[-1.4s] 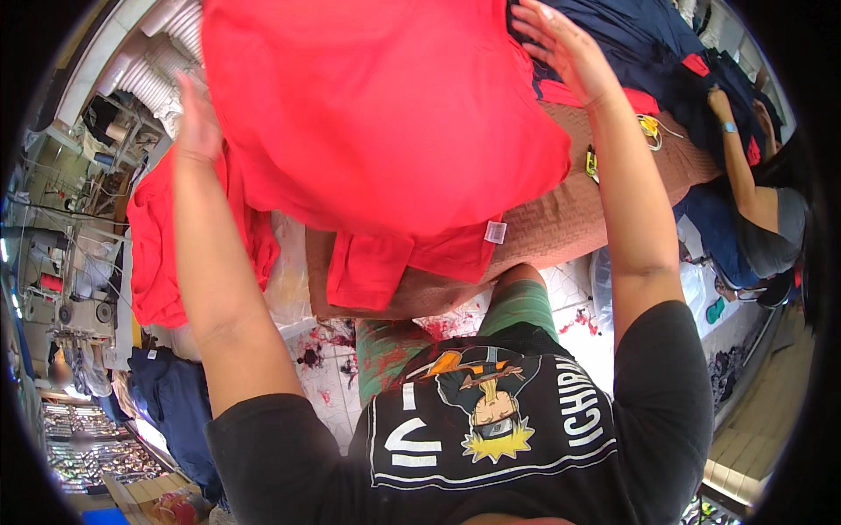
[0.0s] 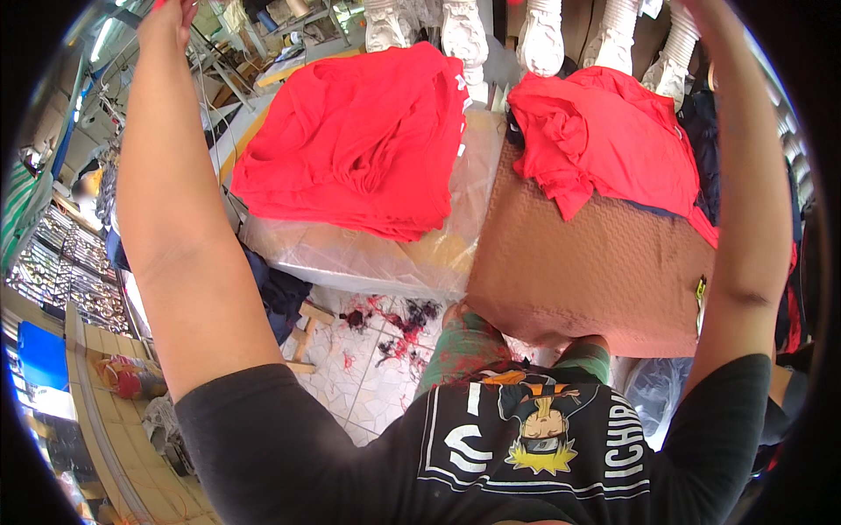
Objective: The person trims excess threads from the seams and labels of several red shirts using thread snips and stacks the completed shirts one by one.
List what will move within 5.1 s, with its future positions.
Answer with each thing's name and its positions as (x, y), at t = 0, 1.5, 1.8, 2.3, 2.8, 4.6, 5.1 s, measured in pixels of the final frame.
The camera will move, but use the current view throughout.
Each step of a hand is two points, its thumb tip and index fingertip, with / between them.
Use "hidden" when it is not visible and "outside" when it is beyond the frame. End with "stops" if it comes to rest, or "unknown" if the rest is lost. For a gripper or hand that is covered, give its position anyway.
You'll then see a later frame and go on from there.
red shirt: (160, 5) (407, 140) stops
red shirt: (598, 142) (598, 142) (609, 174) (645, 251) (629, 236) hidden hidden
black and yellow thread snips: (700, 291) (719, 299) (736, 275) (744, 278) (744, 269) hidden hidden
left hand: outside (592, 198)/(585, 199) (596, 175)/(576, 170) (616, 273)/(613, 257) (594, 121)/(588, 117) unknown

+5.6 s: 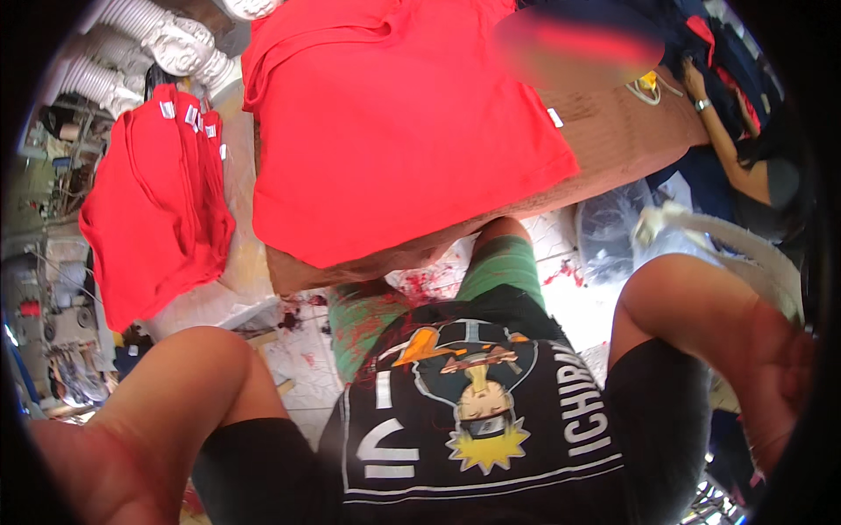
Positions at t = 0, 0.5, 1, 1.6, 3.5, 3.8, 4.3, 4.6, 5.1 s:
red shirt: (394, 138) (394, 138) (394, 138) (400, 128) (397, 149) (393, 152) stops
black and yellow thread snips: hidden hidden (628, 181) (559, 153) (524, 185) (523, 165) (500, 188) stops

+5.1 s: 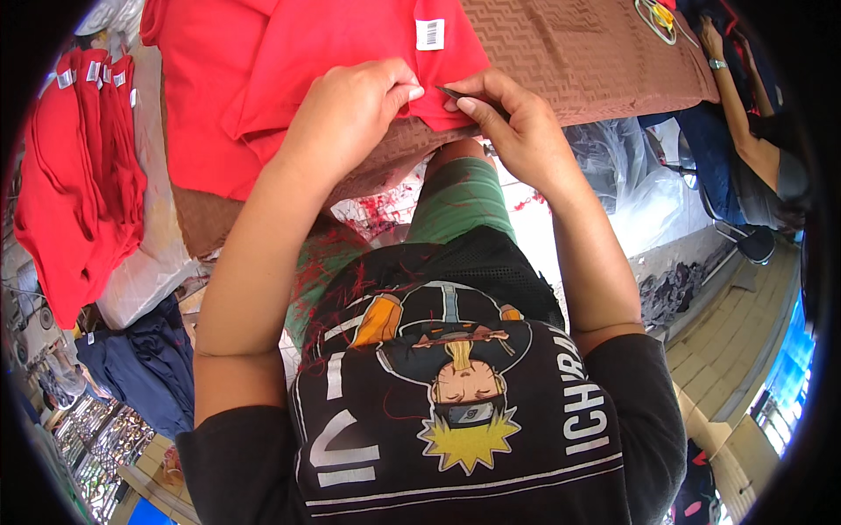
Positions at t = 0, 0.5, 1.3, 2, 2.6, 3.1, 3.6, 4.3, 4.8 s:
red shirt: (300, 59) (286, 54) (306, 64) (306, 47) (303, 40) (307, 51) (305, 38) (302, 57) (295, 58)
black and yellow thread snips: (470, 98) (450, 99) (447, 107) (502, 105) (517, 84) (511, 82) (512, 81) (468, 82) (451, 86)
left hand: (410, 92)/(401, 80) (407, 79)/(399, 76) (402, 126)/(391, 116) (339, 113)/(341, 87) (319, 82)/(312, 76) (440, 95)/(438, 74) (392, 76)/(396, 85) (346, 190)/(336, 183) (407, 90)/(397, 75)
right hand: (462, 104)/(455, 91) (447, 108)/(443, 89) (450, 115)/(444, 99) (483, 107)/(484, 85) (482, 84)/(490, 76) (482, 82)/(488, 74) (483, 80)/(491, 73) (449, 90)/(455, 66) (440, 94)/(440, 75)

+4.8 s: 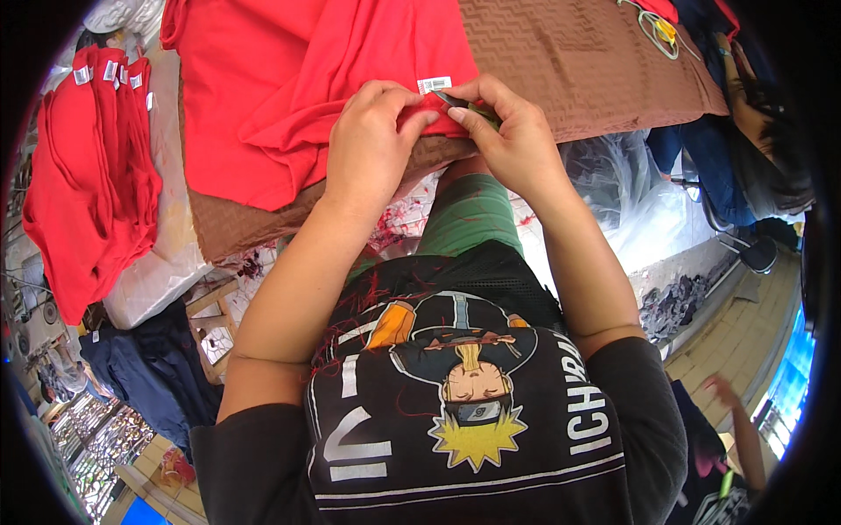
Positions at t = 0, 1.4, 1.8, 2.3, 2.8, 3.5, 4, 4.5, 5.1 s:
red shirt: (315, 72) (342, 55) (346, 76) (334, 94) (311, 99) (308, 101) (282, 131) (288, 113) (323, 88)
black and yellow thread snips: (464, 105) hidden hidden (506, 64) (287, 149) (284, 179) (281, 129) (363, 153) (457, 31)
left hand: (422, 108)/(413, 93) (280, 134)/(242, 90) (214, 226)/(203, 197) (278, 151)/(269, 145) (266, 207)/(253, 190) (252, 191)/(259, 186) (160, 313)/(159, 290) (190, 225)/(177, 213) (202, 177)/(212, 174)
right hand: (454, 112)/(454, 94) outside (658, 88)/(661, 79) (485, 59)/(491, 43) (285, 168)/(281, 137) (289, 187)/(279, 174) (280, 145)/(270, 125) (359, 155)/(345, 132) (434, 27)/(460, 18)

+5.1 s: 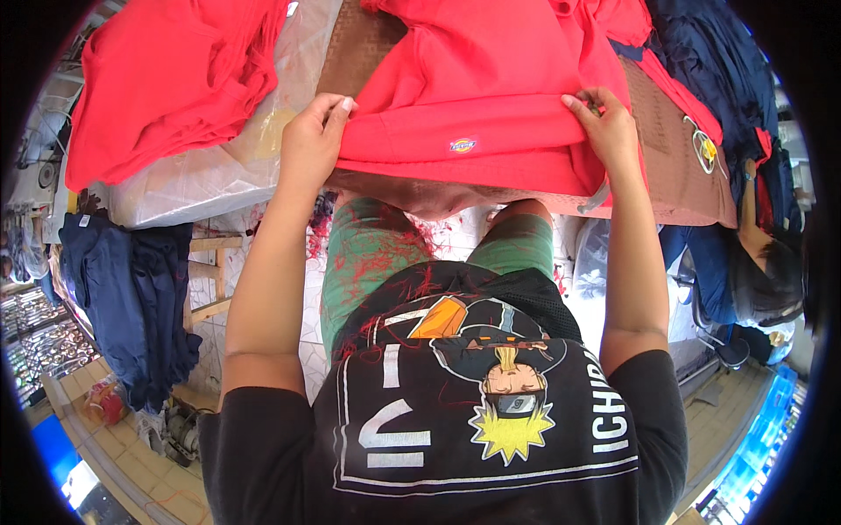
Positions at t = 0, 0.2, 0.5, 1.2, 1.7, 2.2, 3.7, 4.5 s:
red shirt: (486, 92) (482, 100) (497, 103) (496, 107) (495, 93) (498, 86) (514, 67) (481, 31)
black and yellow thread snips: (590, 104) (593, 87) (474, 141) (473, 133) (485, 121) (487, 126) (639, 119) hidden
left hand: (343, 99)/(346, 105) (385, 122)/(378, 113) (444, 167)/(430, 147) (388, 140)/(393, 186) (427, 139)/(418, 116) (425, 114)/(427, 113) (314, 34)/(299, 19) (512, 187)/(520, 148)
right hand: (579, 93)/(593, 95) (561, 88)/(575, 73) (468, 150)/(466, 136) (474, 143)/(470, 125) (462, 122)/(465, 115) (461, 127)/(468, 122) (627, 117)/(628, 113) outside

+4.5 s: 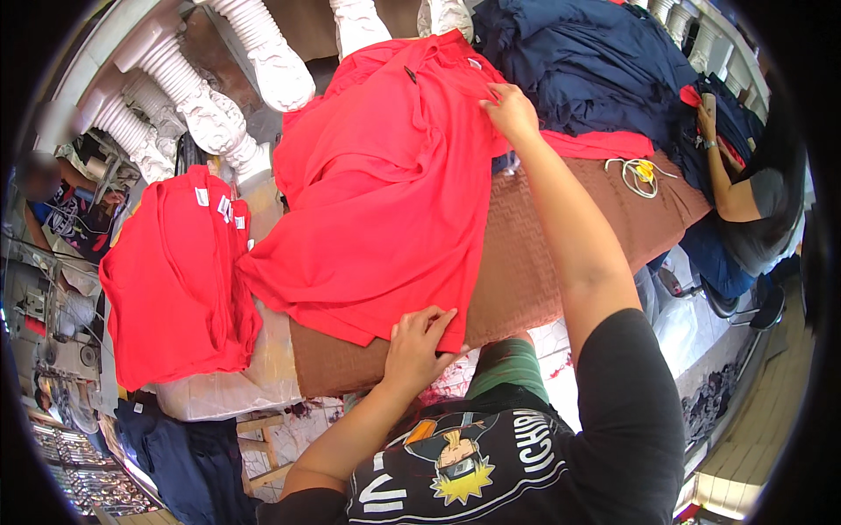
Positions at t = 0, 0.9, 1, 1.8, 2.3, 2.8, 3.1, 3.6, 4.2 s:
red shirt: (388, 223) (263, 72) (198, 106) (423, 263) (424, 258) (424, 260) (426, 267) (423, 261) (436, 271)
black and yellow thread snips: hidden hidden hidden (570, 282) (556, 286) (545, 263) (548, 284) (557, 262) (568, 301)

